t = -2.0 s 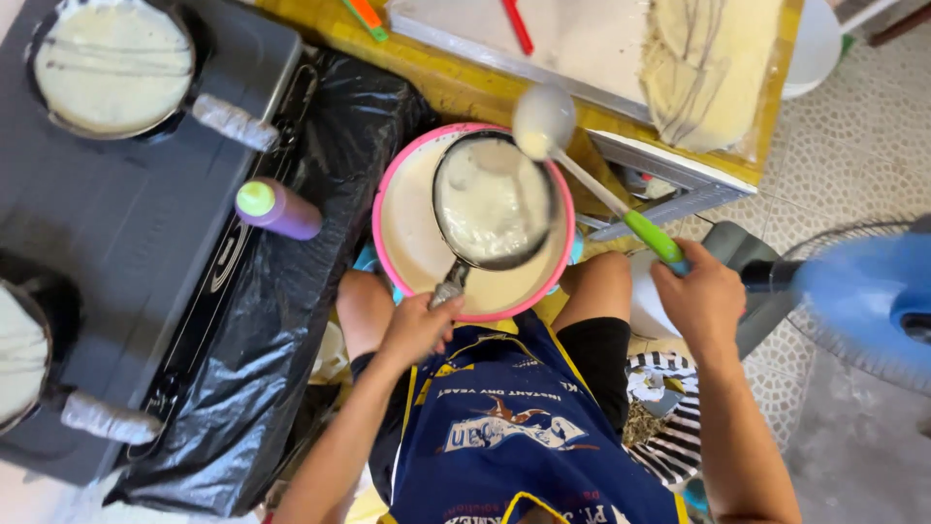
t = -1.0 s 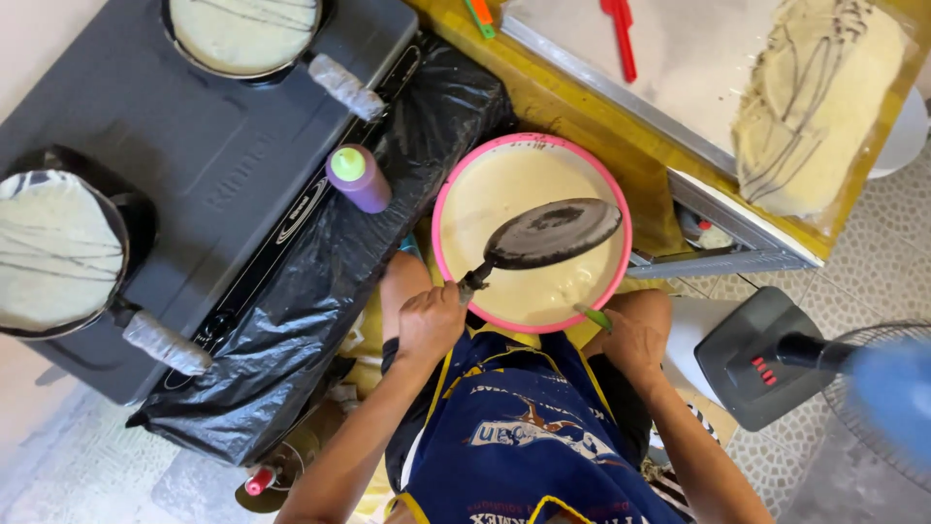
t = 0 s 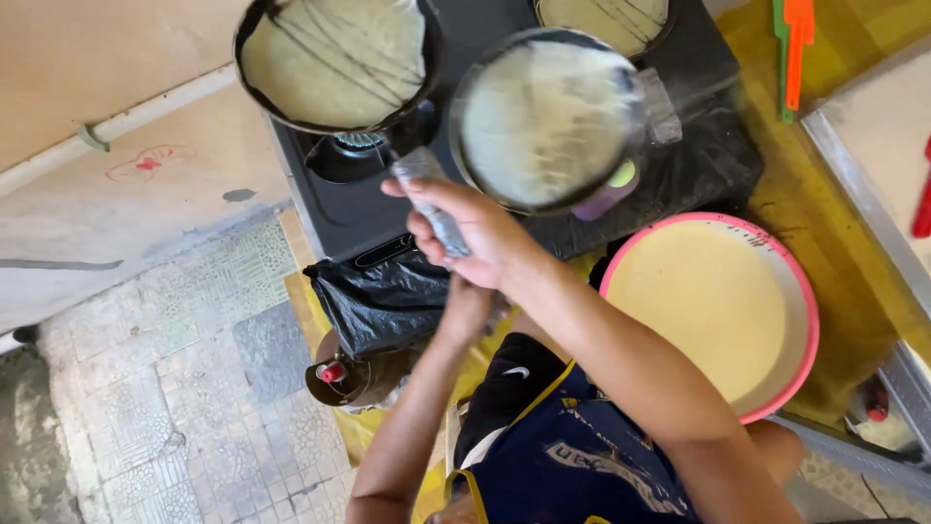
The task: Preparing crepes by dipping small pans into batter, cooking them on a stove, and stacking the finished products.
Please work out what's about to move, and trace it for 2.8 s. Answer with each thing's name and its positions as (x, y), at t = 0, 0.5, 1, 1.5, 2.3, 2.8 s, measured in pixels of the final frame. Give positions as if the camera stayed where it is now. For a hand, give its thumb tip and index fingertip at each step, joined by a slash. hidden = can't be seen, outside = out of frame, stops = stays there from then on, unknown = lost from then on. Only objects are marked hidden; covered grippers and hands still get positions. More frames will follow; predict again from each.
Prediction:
small black frying pan with wrapped handle: (547, 124) (342, 125) hidden hidden (339, 141) (339, 141)
small black frying pan with wrapped handle: (337, 55) (814, 227) outside outside (450, 204) (704, 344)
purple squeeze bottle with green cap: (607, 192) (607, 192) (607, 192) (607, 192) (596, 192) (791, 408)
left hand: (465, 246)/(474, 260) (361, 218)/(382, 232) unknown
right hand: (408, 183)/(388, 188) (855, 444)/(799, 380) outside outside (568, 207)/(620, 175) (743, 406)/(786, 377)

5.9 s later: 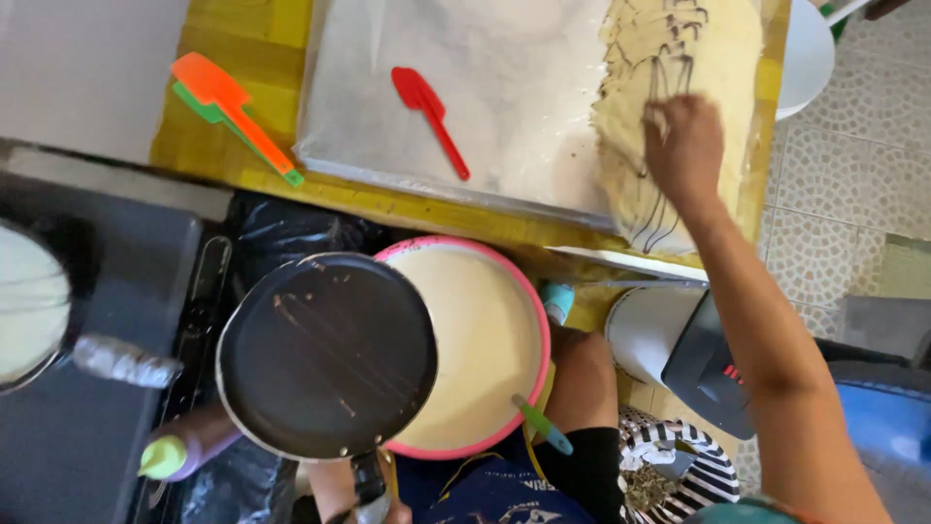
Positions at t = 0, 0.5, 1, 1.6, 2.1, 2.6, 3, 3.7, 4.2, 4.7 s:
small black frying pan with wrapped handle: hidden (367, 395) (378, 367) (368, 357) (363, 343) (437, 396) (446, 401) (428, 390) (395, 387) (414, 410)
ladle with green handle: (535, 419) (527, 377) (547, 361) (470, 370) (445, 378) (504, 353) (543, 336) (543, 363) (546, 318) (529, 394)
right hand: (642, 130)/(646, 116) (544, 412)/(542, 384) (610, 403)/(611, 379) (552, 447)/(535, 430) (530, 478)/(513, 466) (569, 470)/(566, 437) (599, 458)/(606, 422) (618, 506)/(616, 473) (596, 446)/(603, 405) (550, 473)/(531, 436)

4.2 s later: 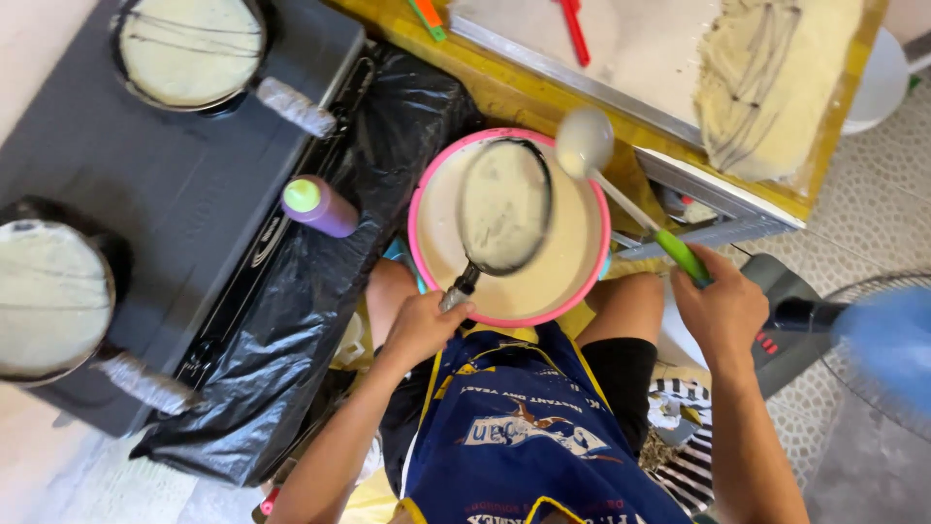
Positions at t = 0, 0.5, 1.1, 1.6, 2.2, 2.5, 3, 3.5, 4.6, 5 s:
small black frying pan with wrapped handle: (505, 205) (516, 227) (494, 201) (423, 83) (204, 36) stops
small black frying pan with wrapped handle: (191, 48) (191, 48) (191, 48) (181, 27) (583, 61) (815, 82) (816, 48) (535, 8) (501, 241) (541, 236)
ladle with green handle: (628, 207) (582, 294) (560, 282) (589, 307) stops
purple squeeze bottle with green cap: (321, 207) (321, 207) (321, 207) (321, 207) (321, 207) (321, 207) (321, 207) (321, 207) (569, 255) (638, 250)
left hand: (470, 304)/(451, 317) (438, 303)/(432, 313) (471, 298)/(456, 312) (432, 199)/(439, 217) (284, 82)/(312, 94) (261, 79)/(300, 92) (436, 231)/(479, 248) (572, 245)/(528, 195) (476, 343)/(464, 347) (511, 334)/(493, 345)
right hand: (677, 272)/(687, 247) (610, 325)/(596, 299) (521, 285)/(535, 271) (254, 76)/(267, 100) (664, 190)/(628, 194) (765, 230)/(757, 219) (815, 171)/(834, 147) (595, 167)/(576, 193) (542, 283)/(556, 225) (604, 272)/(632, 228)

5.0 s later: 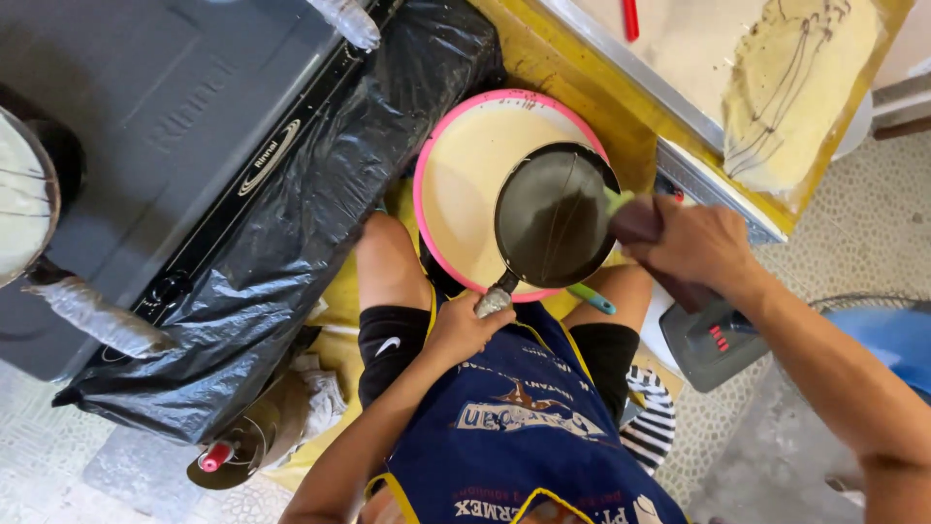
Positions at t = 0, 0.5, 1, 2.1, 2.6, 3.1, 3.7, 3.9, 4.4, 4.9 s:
small black frying pan with wrapped handle: (557, 215) (374, 137) (306, 165) (523, 188) (513, 179) (522, 160) (509, 143) (516, 110) (594, 205) (620, 192)
ladle with green handle: (586, 294) (586, 294) hidden (565, 282) (644, 230) (606, 212) (607, 164) (615, 186) (617, 208) (656, 207)
purple squeeze bottle with green cap: (658, 245) (559, 127) hidden (344, 132) stops
left hand: (513, 312)/(489, 321) (397, 297)/(394, 306) (349, 334)/(347, 347) (478, 281)/(446, 283) (443, 255)/(418, 256) (463, 230)/(446, 245) (470, 244)/(473, 261) (500, 239)/(498, 249) (541, 258)/(521, 271) (536, 285)/(516, 295)
right hand: (621, 262)/(650, 222) (543, 138)/(572, 89) (409, 119)/(396, 99) (564, 290)/(588, 275) (683, 262)/(682, 254) (670, 271)/(678, 239) (671, 239)/(678, 208) (691, 261)/(692, 230) (664, 272)/(681, 246) (710, 289)/(729, 262)

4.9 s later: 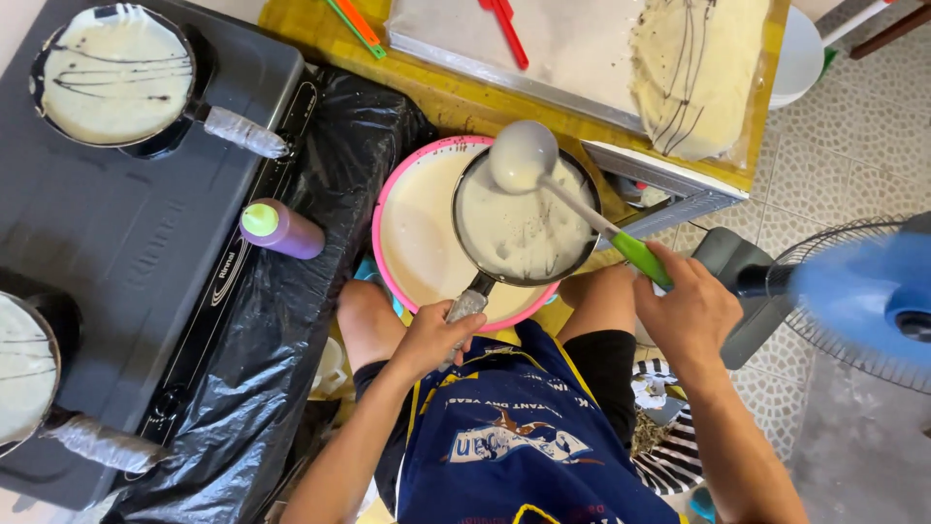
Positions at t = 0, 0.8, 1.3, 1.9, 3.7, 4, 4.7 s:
small black frying pan with wrapped handle: (22, 371) (22, 371) (22, 371) (22, 371) (716, 47) outside (107, 375)
small black frying pan with wrapped handle: (525, 214) (482, 238) (489, 233) (471, 232) hidden (22, 362) (22, 362)
ladle with green handle: (585, 211) (555, 290) (543, 306) (567, 306) stops
left hand: (484, 316)/(470, 330) (409, 311)/(396, 302) (429, 317)/(420, 317) (386, 309)/(381, 310) unknown
right hand: (649, 276)/(656, 246) (587, 312)/(581, 297) (543, 331)/(543, 307) (124, 418)/(164, 401) (709, 169)/(748, 126) (721, 138)/(766, 87) (311, 270)/(339, 192)

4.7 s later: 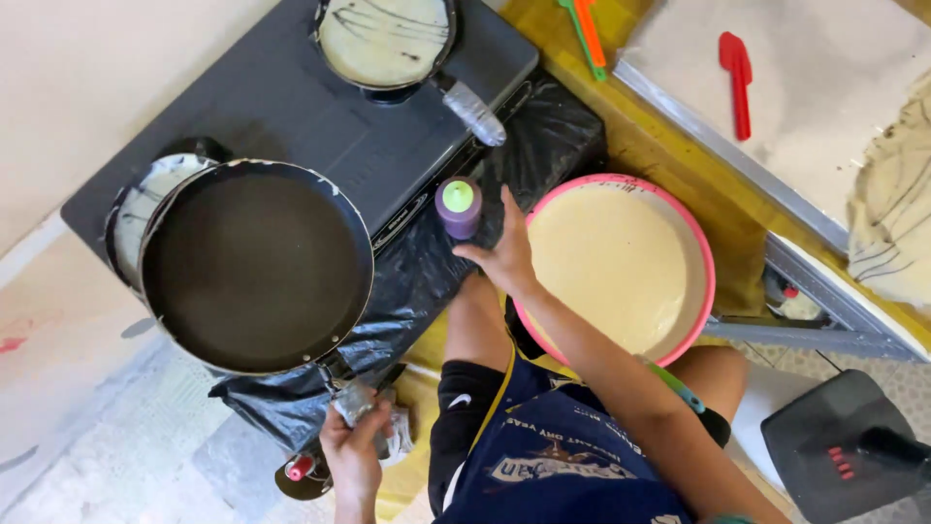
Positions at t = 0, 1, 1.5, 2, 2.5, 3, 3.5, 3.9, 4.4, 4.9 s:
small black frying pan with wrapped handle: (256, 268) (666, 306) (455, 186) (399, 234) (586, 266) (599, 251) (605, 226) (579, 216) (652, 215) (676, 270)
ladle with green handle: (671, 383) (671, 383) (671, 383) (678, 357) (686, 331) (751, 332) (719, 283) (733, 243) (709, 280) (763, 283)
purple squeeze bottle with green cap: (460, 208) (763, 354) (652, 224) (545, 220) (452, 217) stops
left hand: (384, 406)/(371, 399) (602, 383)/(581, 399) (476, 345)/(473, 365) (436, 397)/(437, 410) (530, 350)/(514, 368) (532, 313)/(504, 311) (561, 293)/(548, 315) (542, 308)/(547, 334) (606, 293)/(602, 321) (609, 349)/(591, 364)
right hand: (454, 248)/(506, 187) (712, 342)/(755, 323) (634, 224)/(674, 186) (477, 255)/(476, 227) (699, 353)/(701, 350) (806, 374)/(808, 355) (769, 350)/(774, 318) (775, 315)/(779, 287) (752, 352)/(759, 321) (775, 354)/(795, 323)

